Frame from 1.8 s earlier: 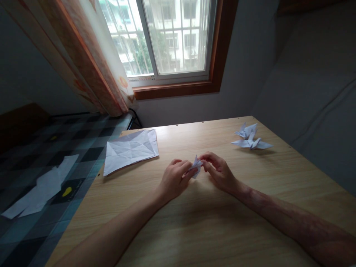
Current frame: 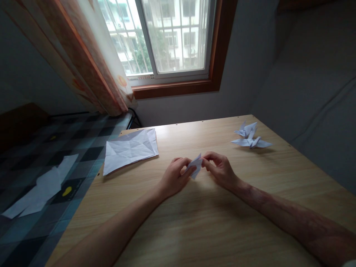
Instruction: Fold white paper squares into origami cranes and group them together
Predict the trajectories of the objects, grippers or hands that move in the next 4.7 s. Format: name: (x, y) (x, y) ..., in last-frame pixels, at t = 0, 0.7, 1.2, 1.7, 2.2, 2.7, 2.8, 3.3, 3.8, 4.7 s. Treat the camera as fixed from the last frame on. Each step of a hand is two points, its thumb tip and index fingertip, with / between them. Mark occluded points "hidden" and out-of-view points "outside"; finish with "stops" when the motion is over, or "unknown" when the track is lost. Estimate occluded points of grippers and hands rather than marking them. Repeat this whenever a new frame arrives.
left hand: (195, 167)/(193, 170) (195, 165)/(195, 166) (196, 168)/(192, 171) (193, 162)/(189, 168) (190, 160)/(186, 164) (197, 169)/(196, 166) (196, 169)/(196, 166) (199, 175)/(198, 174) (201, 178)/(199, 174) (195, 166)/(190, 173)

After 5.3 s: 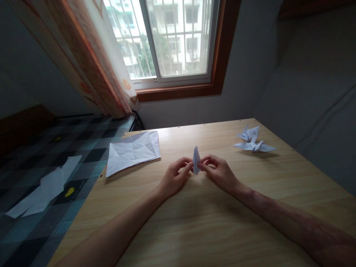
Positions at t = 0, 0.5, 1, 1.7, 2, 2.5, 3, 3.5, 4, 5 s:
left hand: (194, 164)/(196, 168) (195, 168)/(195, 167) (197, 169)/(195, 168) (198, 169)/(196, 169) (200, 172)/(198, 170) (200, 173)/(199, 171) (197, 169)/(197, 165) (194, 165)/(196, 163) (198, 170)/(197, 168) (197, 169)/(193, 165)
right hand: (198, 166)/(199, 165) (196, 169)/(196, 165) (198, 167)/(202, 164) (199, 165)/(200, 157) (199, 166)/(199, 154) (199, 168)/(198, 158) (198, 169)/(195, 169) (200, 167)/(198, 170) (203, 166)/(206, 149) (196, 169)/(194, 160)

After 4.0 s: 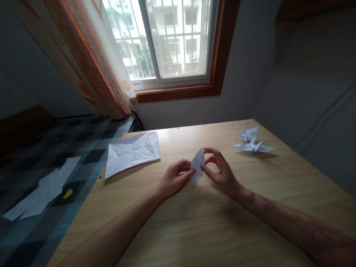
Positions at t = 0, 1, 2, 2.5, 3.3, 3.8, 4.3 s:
white origami crane: (197, 166) (197, 162) (195, 167) (194, 172) stops
right hand: (202, 167)/(205, 150) (196, 170)/(194, 161) (196, 172)/(197, 163) (206, 160)/(204, 158) (206, 162)/(205, 160) (205, 159)/(206, 160) (205, 158)/(208, 160)

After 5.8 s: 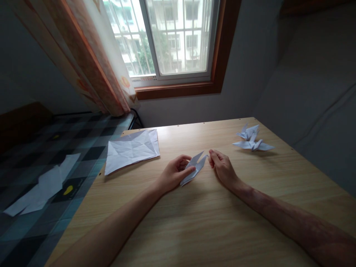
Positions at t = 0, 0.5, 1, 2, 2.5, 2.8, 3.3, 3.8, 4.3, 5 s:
white origami crane: (194, 168) (198, 162) (199, 158) (200, 160) (196, 160) (195, 161) (199, 160) (204, 157) (202, 137) (225, 130)
left hand: (197, 169)/(194, 164) (200, 176)/(198, 168) (197, 168)/(196, 175) (191, 167)/(194, 166) (189, 162)/(190, 162) (191, 165)/(192, 165) (192, 165)/(192, 165) (195, 163)/(197, 163) (197, 143)/(198, 143) (215, 138)/(222, 136)
right hand: (210, 150)/(212, 165) (201, 159)/(202, 163) (204, 156)/(205, 161) (201, 159)/(203, 162) (199, 163)/(198, 165) (198, 164)/(198, 167) (206, 162)/(205, 165) (215, 160)/(209, 162) (219, 162)/(222, 164) (218, 163)/(218, 163)

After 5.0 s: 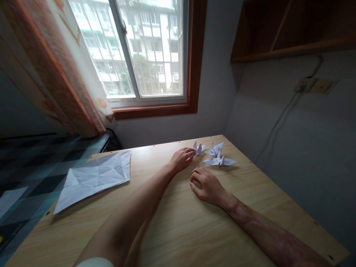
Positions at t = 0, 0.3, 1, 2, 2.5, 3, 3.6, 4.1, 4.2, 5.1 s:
creased white paper square: (97, 179) (97, 179) (96, 181) (139, 176) (170, 187) (168, 183) (167, 179) (167, 179) (167, 179) (167, 183)
left hand: (191, 158)/(198, 156) (191, 159)/(197, 153) (132, 186)/(130, 172) (137, 198)/(148, 187) (174, 221)/(180, 197) (160, 216)/(166, 185) (152, 194)/(162, 188) (153, 184)/(153, 186) (153, 183)/(153, 179) (164, 207)/(171, 184)
right hand: (192, 183)/(192, 184) (192, 184)/(192, 184) (194, 186)/(190, 184) (194, 186)/(190, 181) (194, 185)/(186, 175) (189, 181)/(183, 176) (195, 190)/(183, 178) (190, 178)/(188, 178) (190, 179)/(188, 172) (183, 202)/(175, 180)

